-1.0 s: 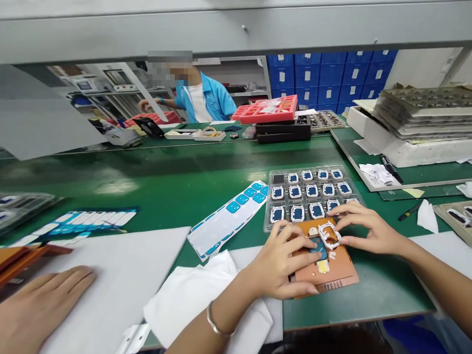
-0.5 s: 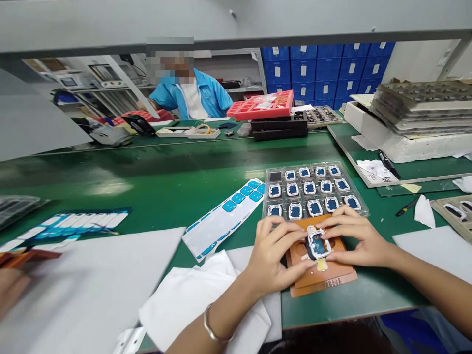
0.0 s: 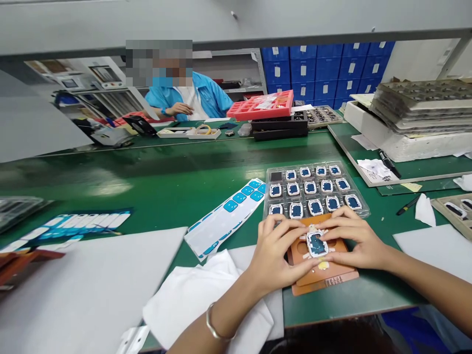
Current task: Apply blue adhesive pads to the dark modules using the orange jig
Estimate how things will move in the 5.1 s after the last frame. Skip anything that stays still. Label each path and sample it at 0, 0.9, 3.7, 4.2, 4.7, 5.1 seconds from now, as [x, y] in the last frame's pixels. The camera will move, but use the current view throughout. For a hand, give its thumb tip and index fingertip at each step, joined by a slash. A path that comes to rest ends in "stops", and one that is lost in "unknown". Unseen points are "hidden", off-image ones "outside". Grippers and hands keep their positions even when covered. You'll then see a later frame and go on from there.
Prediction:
white-framed dark module: [317, 244] [327, 232] [169, 195] [131, 219] [131, 214] [131, 214]
blue adhesive pad: [317, 245] [329, 234] hidden hidden hidden hidden
left hand: [319, 260]/[311, 232] [319, 258]/[319, 221] [71, 310]/[57, 307] [108, 310]/[72, 322] [231, 241]/[220, 221] [233, 229]/[228, 223]
right hand: [323, 255]/[320, 243] [338, 243]/[325, 224] unknown

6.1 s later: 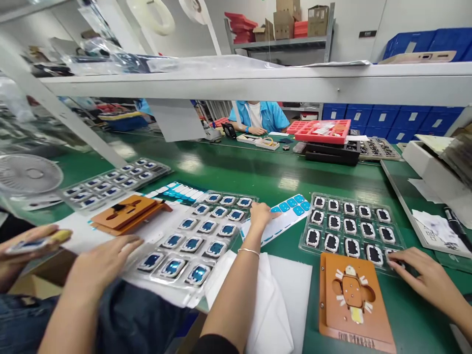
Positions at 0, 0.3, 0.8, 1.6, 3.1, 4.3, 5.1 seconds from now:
white-framed dark module: [393, 260] [393, 260] [393, 260] [398, 260] [367, 290] [359, 290] [365, 291]
blue adhesive pad: hidden hidden hidden [356, 276] [357, 290] [359, 291] [362, 292]
left hand: [275, 211]/[268, 210] [276, 210]/[269, 207] [276, 209]/[270, 206] [348, 274]/[353, 281] [360, 308]/[352, 286] [365, 310]/[357, 278] [374, 329]/[372, 276]
right hand: [393, 264]/[389, 261] [394, 270]/[389, 264] [395, 278]/[391, 266] [395, 269]/[392, 261] [375, 309]/[369, 291] [367, 309]/[362, 294] [366, 307]/[366, 277]

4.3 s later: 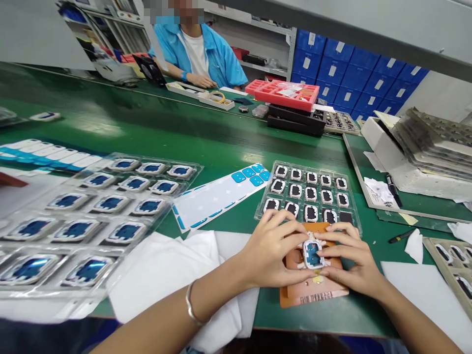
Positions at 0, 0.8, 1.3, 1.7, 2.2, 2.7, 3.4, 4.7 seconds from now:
white-framed dark module: [313, 254] [319, 254] [325, 258] [321, 256] [322, 251] [319, 255] stops
blue adhesive pad: [313, 255] [316, 255] [325, 258] [321, 258] [321, 252] [319, 255] [320, 255] [351, 244]
left hand: [318, 271]/[313, 243] [324, 287]/[327, 239] [328, 287]/[318, 255] [324, 283]/[314, 270] [316, 251]/[317, 253] [321, 262]/[312, 266] [323, 268]/[316, 277] [323, 272]/[325, 244]
right hand: [320, 269]/[316, 257] [319, 268]/[321, 241] [327, 275]/[332, 260] [326, 271]/[328, 258] [325, 267]/[328, 261] [324, 268]/[324, 257] [324, 268]/[323, 260] [353, 245]/[353, 248]

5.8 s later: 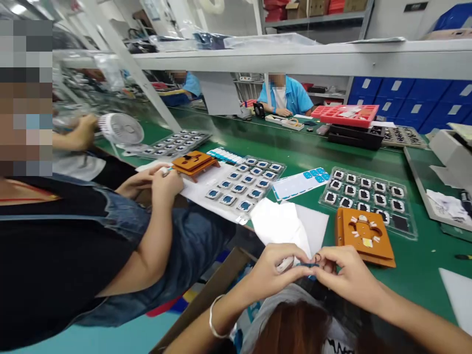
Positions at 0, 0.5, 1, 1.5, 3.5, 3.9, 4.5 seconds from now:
white-framed dark module: [286, 264] [235, 281] [215, 291] [240, 287] hidden hidden [308, 243]
blue adhesive pad: hidden hidden hidden hidden [316, 176] [323, 178] [364, 233]
left hand: [312, 272]/[308, 269] [244, 277]/[246, 278] [228, 285]/[226, 285] [263, 285]/[259, 288] unknown
right hand: [312, 272]/[316, 279] [289, 272]/[285, 275] [262, 287]/[266, 288] [263, 286]/[259, 282] [312, 179]/[313, 177] [323, 186]/[324, 185] [374, 237]/[361, 234]

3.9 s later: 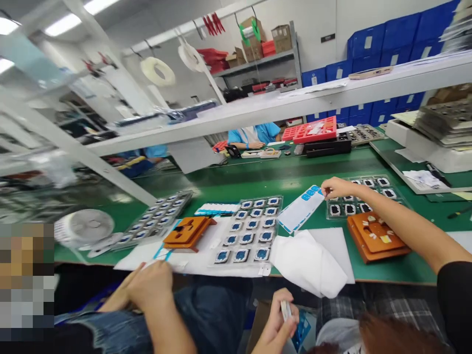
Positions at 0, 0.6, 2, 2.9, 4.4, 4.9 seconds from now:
white-framed dark module: hidden [340, 260] [382, 213] [378, 216] [382, 218] [392, 199]
blue adhesive pad: [322, 192] [378, 227] [373, 221] [372, 221] [380, 218] [392, 198]
right hand: [325, 199]/[325, 198] [387, 228]/[375, 229] [382, 222]/[385, 220] [387, 225]/[381, 215] [387, 230]/[381, 213] [392, 204]/[385, 196]

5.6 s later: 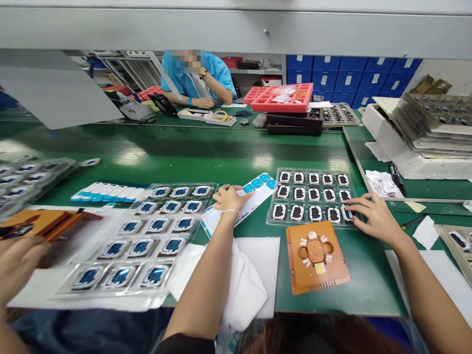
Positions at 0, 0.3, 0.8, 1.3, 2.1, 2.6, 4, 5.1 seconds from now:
white-framed dark module: [333, 214] [333, 214] [333, 214] [333, 214] [333, 214] [326, 238] [316, 250] [338, 213]
blue adhesive pad: [240, 192] [241, 191] [252, 186] [318, 248] [319, 248] [318, 249] [317, 246] [338, 214]
left hand: [253, 191]/[243, 190] [254, 193]/[244, 190] [257, 191]/[257, 185] [316, 273]/[325, 258] [314, 281]/[319, 260] [315, 282]/[322, 261] [320, 271]/[313, 239] [263, 190]/[251, 176]
right hand: [355, 215]/[346, 210] [357, 209]/[349, 210] [347, 213]/[343, 213] [337, 224]/[333, 221] [334, 222]/[329, 219] [336, 247]/[326, 239] [323, 262]/[322, 253] [342, 219]/[341, 211]

